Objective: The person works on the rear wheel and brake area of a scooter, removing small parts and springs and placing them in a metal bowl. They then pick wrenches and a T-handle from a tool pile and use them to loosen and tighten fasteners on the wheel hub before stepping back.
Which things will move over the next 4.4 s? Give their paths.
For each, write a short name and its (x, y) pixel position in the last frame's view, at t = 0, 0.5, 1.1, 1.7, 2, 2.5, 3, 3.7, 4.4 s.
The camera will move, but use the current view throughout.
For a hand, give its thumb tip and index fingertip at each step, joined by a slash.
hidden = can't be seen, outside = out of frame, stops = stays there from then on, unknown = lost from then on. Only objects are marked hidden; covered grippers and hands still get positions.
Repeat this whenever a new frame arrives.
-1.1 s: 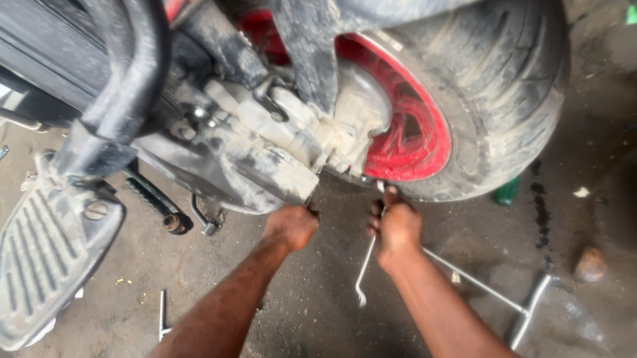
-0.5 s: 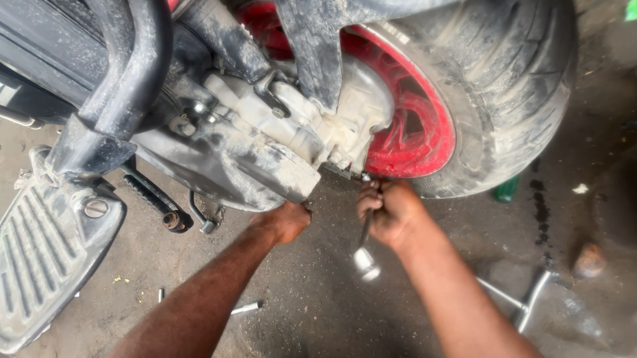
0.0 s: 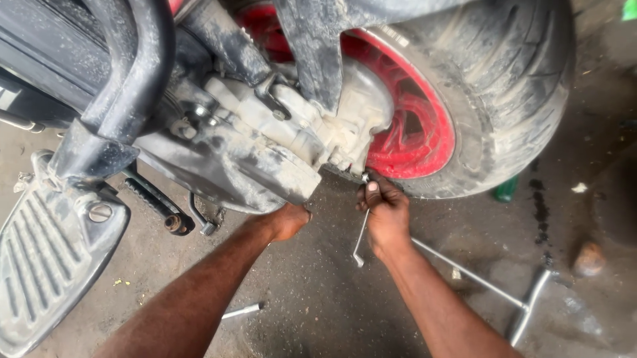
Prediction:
silver offset ring wrench: (363, 225) (364, 239) (357, 225) (358, 226) (351, 246) (360, 226) (374, 252) (354, 231) (363, 224)
right hand: (369, 184)/(365, 172) (383, 190)/(370, 184) (368, 189)/(358, 177) (370, 189)/(365, 176) (376, 189)/(363, 181) (370, 187)/(362, 178) (393, 180)/(376, 179) (376, 183)/(362, 176) (376, 184)/(366, 176)

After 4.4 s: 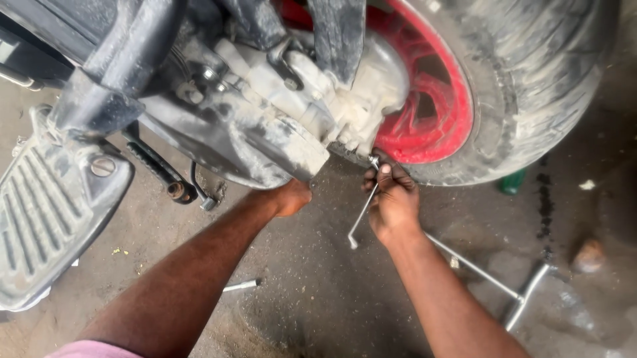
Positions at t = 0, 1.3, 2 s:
silver offset ring wrench: (367, 204) (358, 234) (353, 221)
right hand: (384, 164)/(375, 155) (391, 175)/(377, 171) (373, 170)/(364, 158)

